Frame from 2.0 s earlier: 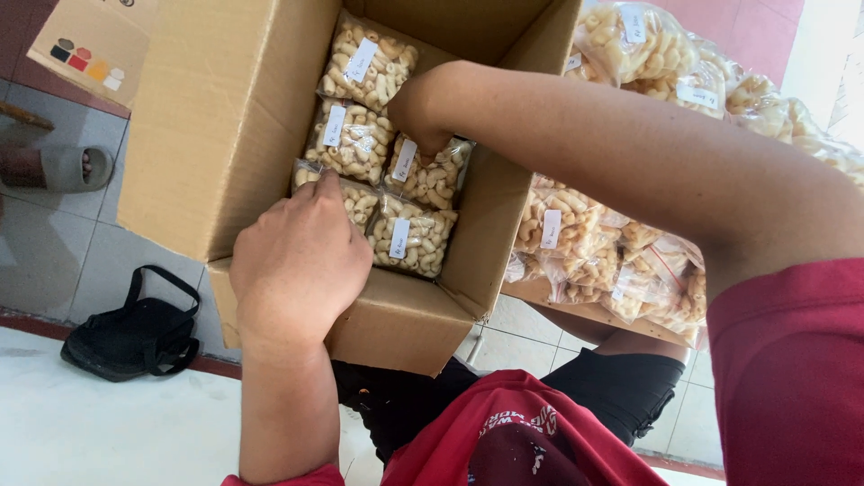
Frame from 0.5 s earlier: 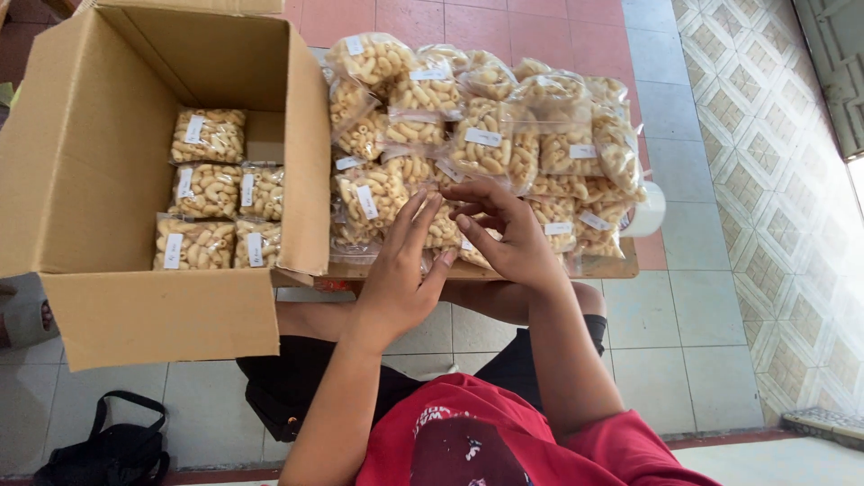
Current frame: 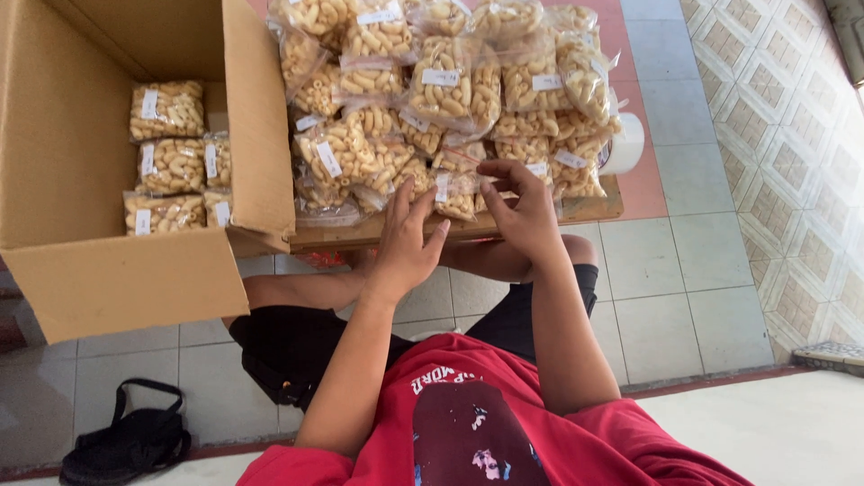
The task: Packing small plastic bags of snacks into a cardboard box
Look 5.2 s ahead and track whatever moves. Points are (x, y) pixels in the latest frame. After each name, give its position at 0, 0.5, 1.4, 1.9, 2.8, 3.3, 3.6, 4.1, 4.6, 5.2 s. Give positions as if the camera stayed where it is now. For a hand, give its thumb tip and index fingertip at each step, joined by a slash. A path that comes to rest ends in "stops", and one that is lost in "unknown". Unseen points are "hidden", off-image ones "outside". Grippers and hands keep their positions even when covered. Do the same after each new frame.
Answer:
small labeled bag of macaroni snacks: (336, 153) (336, 153) (398, 158) (420, 183) (431, 206) (432, 206) (429, 204) stops
left hand: (448, 226)/(437, 192) (383, 199)/(379, 184) (385, 184)/(365, 172) (416, 186)/(414, 182) (430, 200)/(425, 190) (428, 195)/(416, 174) (424, 193)/(410, 167) (409, 191)/(406, 200) (434, 193)/(428, 193) (437, 193)/(435, 190)
right hand: (483, 185)/(482, 166) (408, 205)/(410, 180) (417, 180)/(426, 161) (458, 194)/(439, 164) (436, 212)/(437, 193) (438, 200)/(444, 187) (432, 195)/(439, 190) (444, 194)/(444, 187) (438, 189)/(445, 186) (448, 178)/(443, 178)

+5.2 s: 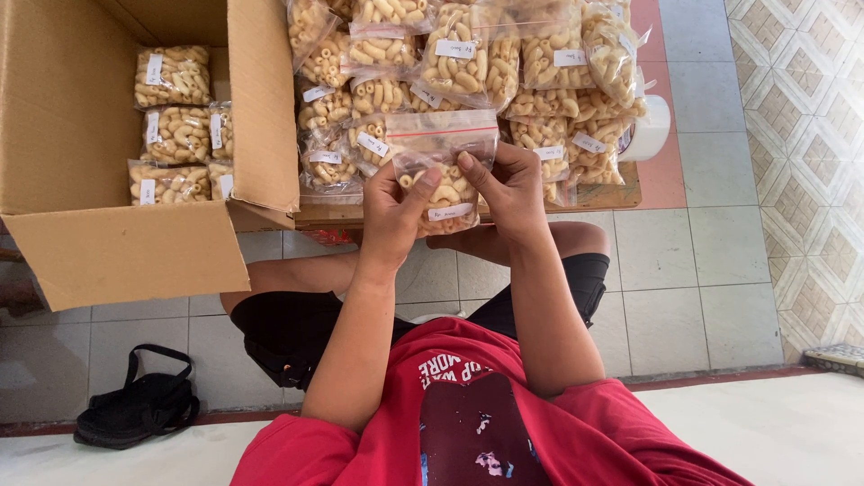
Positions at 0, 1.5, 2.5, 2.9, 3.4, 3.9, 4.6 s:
small labeled bag of macaroni snacks: (441, 178) (440, 177) (454, 166) (449, 178) (443, 165) (440, 153) (445, 174)
left hand: (445, 171)/(443, 168) (439, 160)/(441, 157) (469, 196)/(436, 145) (464, 200)/(405, 123) (451, 186)/(403, 124) (448, 177)/(399, 133) (397, 150)/(399, 147)
right hand: (457, 156)/(453, 155) (455, 159)/(465, 171) (495, 135)/(551, 98) (450, 179)/(452, 148) (469, 179)/(476, 121) (457, 149)/(458, 122) (457, 156)/(464, 144)

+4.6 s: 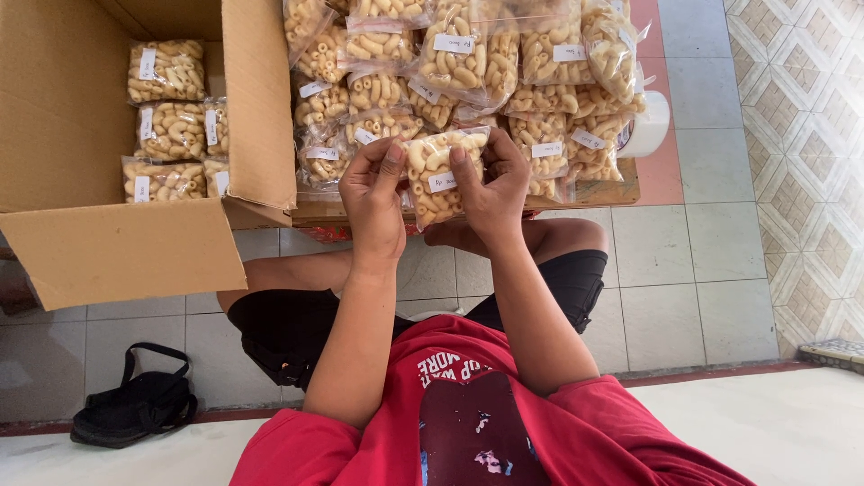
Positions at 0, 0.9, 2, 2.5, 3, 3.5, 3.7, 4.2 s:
small labeled bag of macaroni snacks: (444, 171) (446, 148) (438, 150) (441, 154) (433, 146) (438, 144) (436, 145) (445, 143)
left hand: (395, 147)/(398, 144) (457, 169)/(436, 139) (448, 170)/(425, 139) (451, 172)/(429, 140) (438, 163)/(416, 132) (449, 173)/(420, 128) (447, 174)/(416, 127) (455, 193)/(420, 124)
right hand: (456, 153)/(464, 141) (465, 141)/(464, 130) (457, 144)/(456, 134) (462, 141)/(454, 146) (457, 154)/(448, 132) (451, 151)/(456, 119) (448, 161)/(454, 127) (465, 157)/(474, 120)

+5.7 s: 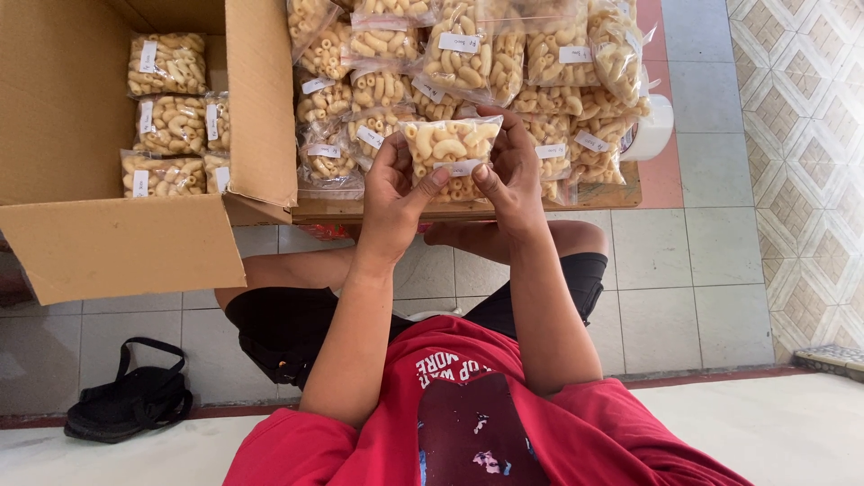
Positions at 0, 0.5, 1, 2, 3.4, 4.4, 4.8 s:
small labeled bag of macaroni snacks: (450, 147) (447, 147) (448, 149) (444, 146) (433, 142) outside (192, 51)
left hand: (449, 172)/(427, 131) (446, 165)/(424, 139) (439, 165)/(425, 136) (446, 171)/(418, 128) (414, 159)/(406, 125) (111, 119)/(125, 87) (157, 152)/(140, 107)
right hand: (477, 170)/(481, 108) (462, 159)/(469, 139) (475, 151)/(471, 134) (461, 153)/(462, 123) (463, 153)/(462, 123) outside (210, 62)/(211, 30)

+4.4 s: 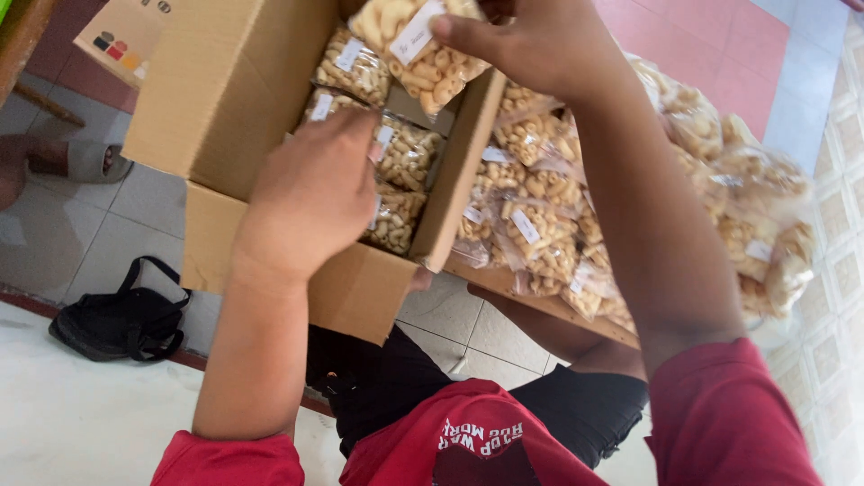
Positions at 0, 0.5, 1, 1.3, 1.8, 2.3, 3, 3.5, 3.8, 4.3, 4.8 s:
small labeled bag of macaroni snacks: (421, 47) (413, 84) (424, 98) (427, 95) (431, 107) stops
small labeled bag of macaroni snacks: (594, 283) (594, 283) (594, 283) (594, 283) (594, 283) (594, 283) (602, 299) (604, 297) (597, 297) (590, 296) (599, 318)
left hand: (362, 162)/(380, 129) (359, 185)/(358, 130) (360, 169)/(356, 123) (360, 158)/(356, 116) (476, 195)/(473, 143) (606, 324)/(614, 283) (598, 332)/(599, 308) (590, 326)/(588, 306) (576, 325)/(563, 295) (574, 327)/(558, 292) (570, 318)/(551, 314)
right hand: (437, 29)/(485, 15) (413, 92)/(422, 58) (429, 102)/(443, 80) (438, 89)/(445, 69) (494, 164)/(483, 125) (635, 295)/(636, 272) (614, 310)/(616, 296) (601, 315)/(607, 301) (585, 327)/(614, 304) (584, 328)/(605, 317) (612, 349)/(636, 340)

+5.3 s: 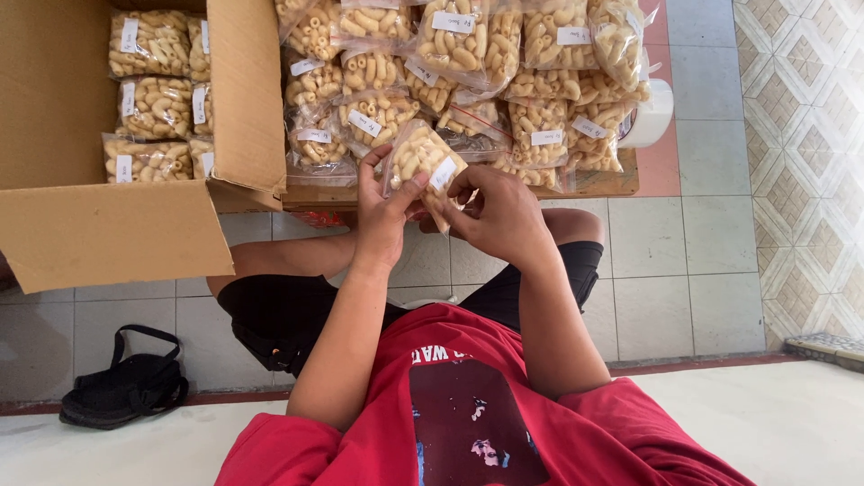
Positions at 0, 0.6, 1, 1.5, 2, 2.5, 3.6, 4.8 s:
small labeled bag of macaroni snacks: (424, 165) (439, 184) (441, 182) (445, 204) (447, 210) (469, 202) (445, 139) (432, 154)
left hand: (427, 175)/(388, 148) (435, 176)/(438, 165) (419, 170)/(427, 168) (446, 183)/(445, 182) (442, 177)/(447, 171) (458, 170)/(461, 169) (454, 105)/(434, 99) (430, 129)/(430, 125)
right hand: (442, 206)/(455, 195) (444, 182)/(452, 167) (468, 162)/(460, 174) (449, 184)/(457, 186) (448, 182)/(455, 177) (466, 182)/(469, 171) (455, 122)/(461, 95) (454, 124)/(459, 123)

